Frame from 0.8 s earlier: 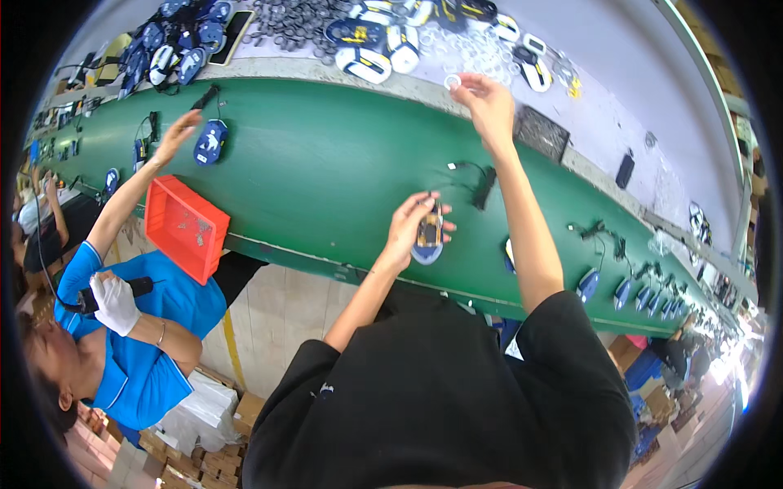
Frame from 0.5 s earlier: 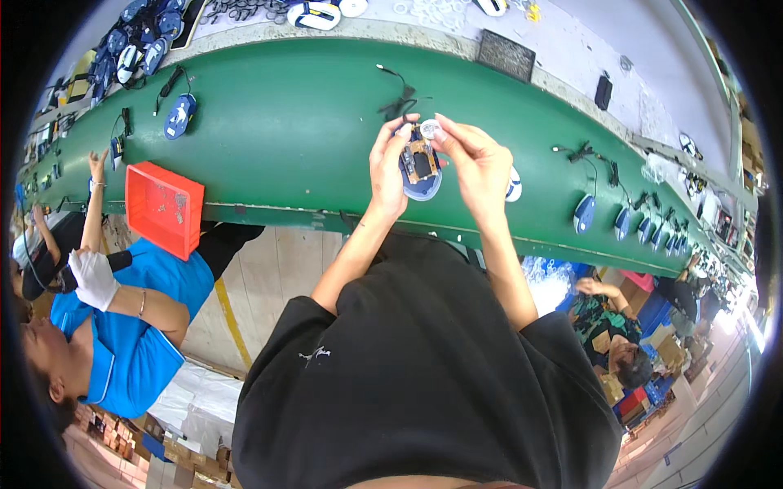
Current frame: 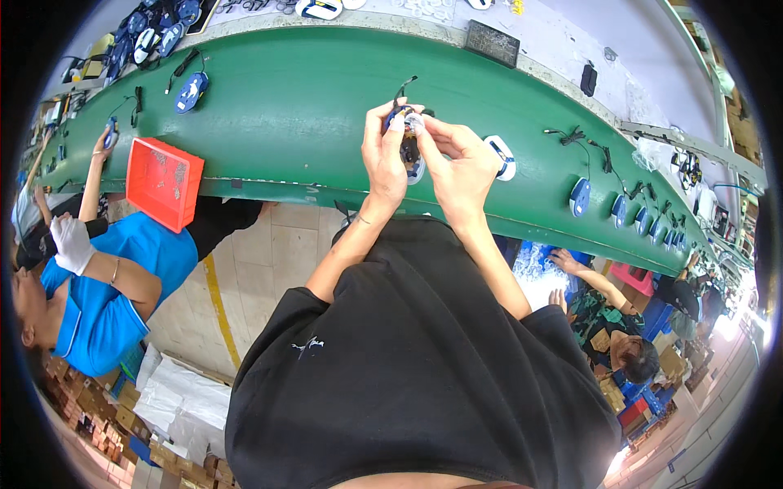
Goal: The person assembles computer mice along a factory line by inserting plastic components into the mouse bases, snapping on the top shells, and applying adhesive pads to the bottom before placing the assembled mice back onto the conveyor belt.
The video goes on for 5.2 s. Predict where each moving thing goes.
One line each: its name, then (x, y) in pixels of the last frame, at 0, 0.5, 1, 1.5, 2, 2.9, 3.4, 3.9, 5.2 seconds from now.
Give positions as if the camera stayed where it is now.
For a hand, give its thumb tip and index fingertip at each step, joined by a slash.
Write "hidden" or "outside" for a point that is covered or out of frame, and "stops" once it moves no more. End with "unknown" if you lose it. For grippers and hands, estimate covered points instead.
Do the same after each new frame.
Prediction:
blue wired mouse base with circuit board: (407, 144) (390, 127) (401, 147) (414, 151) (426, 162) (470, 170) (548, 177) stops
small white plastic wheel: (414, 122) (393, 109) (397, 121) hidden hidden hidden hidden hidden hidden
blue and white mouse top shell: (500, 158) (500, 158) (482, 152) (424, 148) hidden hidden hidden hidden hidden
left hand: (395, 117)/(404, 102) (406, 111)/(394, 96) (372, 105)/(407, 105) (389, 115)/(418, 106) (421, 124)/(422, 119) (443, 156)/(441, 145) (342, 180)/(348, 180) (318, 158)/(296, 142) (317, 157)/(300, 146)
right hand: (422, 133)/(426, 120) (408, 159)/(398, 147) (478, 156)/(490, 137) (423, 158)/(433, 126) (422, 171)/(436, 146) (472, 180)/(461, 178) (545, 181)/(540, 186) (486, 187)/(511, 190) (496, 183)/(519, 193)

